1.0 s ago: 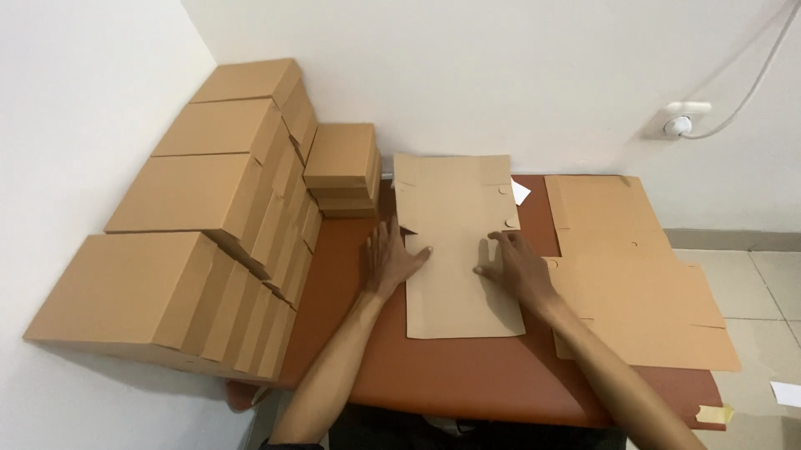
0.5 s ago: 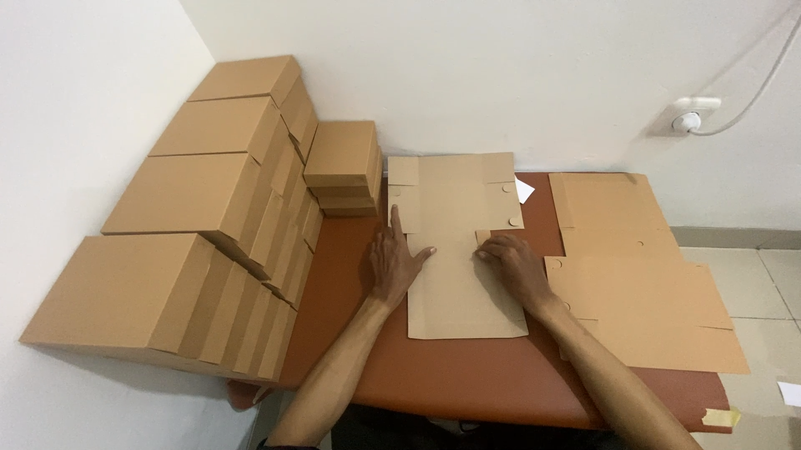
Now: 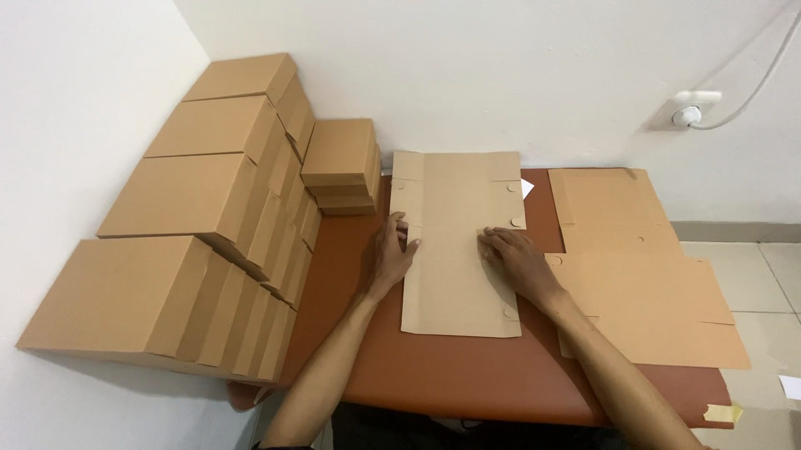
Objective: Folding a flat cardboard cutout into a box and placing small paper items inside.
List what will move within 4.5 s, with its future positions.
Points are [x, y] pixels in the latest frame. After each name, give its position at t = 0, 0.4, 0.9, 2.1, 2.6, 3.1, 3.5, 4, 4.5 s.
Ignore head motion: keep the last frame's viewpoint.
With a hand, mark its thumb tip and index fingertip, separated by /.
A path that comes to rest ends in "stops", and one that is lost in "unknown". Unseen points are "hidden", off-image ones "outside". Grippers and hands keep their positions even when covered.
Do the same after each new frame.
left hand: [418, 239]/[404, 213] [418, 231]/[402, 210] [436, 254]/[433, 237] [443, 280]/[473, 234] [442, 311]/[455, 257] [446, 308]/[445, 274] [421, 322]/[419, 276] [419, 337]/[401, 308] [432, 345]/[434, 316]
right hand: [485, 251]/[481, 240] [484, 253]/[484, 239] [485, 255]/[480, 242] [497, 298]/[487, 262] [480, 304]/[468, 268] [477, 328]/[476, 284] [505, 321]/[501, 289] [501, 345]/[508, 318] [495, 354]/[478, 337]

